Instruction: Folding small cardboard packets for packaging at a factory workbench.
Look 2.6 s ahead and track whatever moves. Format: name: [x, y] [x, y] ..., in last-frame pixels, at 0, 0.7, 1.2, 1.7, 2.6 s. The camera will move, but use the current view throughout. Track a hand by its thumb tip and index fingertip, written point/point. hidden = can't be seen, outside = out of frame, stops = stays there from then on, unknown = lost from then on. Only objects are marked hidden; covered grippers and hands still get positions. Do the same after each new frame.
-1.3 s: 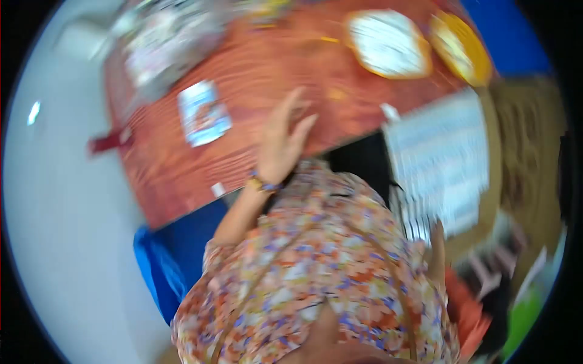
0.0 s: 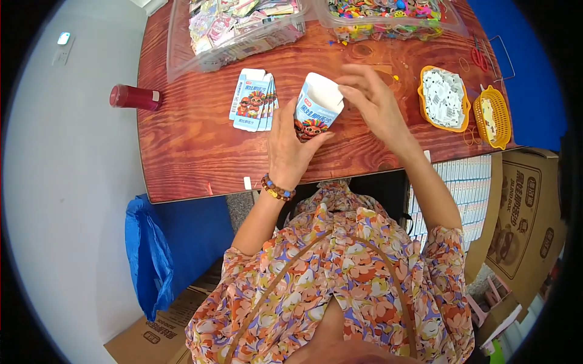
light blue cartoon-printed cardboard packet: [316, 109] [333, 124] [337, 136] [345, 141] [347, 142]
left hand: [326, 135]/[298, 100] [328, 130]/[310, 96] [331, 138]/[324, 111] [339, 142]/[335, 112] [343, 143]/[333, 104]
right hand: [343, 97]/[339, 77] [350, 108]/[342, 102] [356, 107]/[350, 107] [357, 110]/[349, 105] [359, 125]/[348, 109]

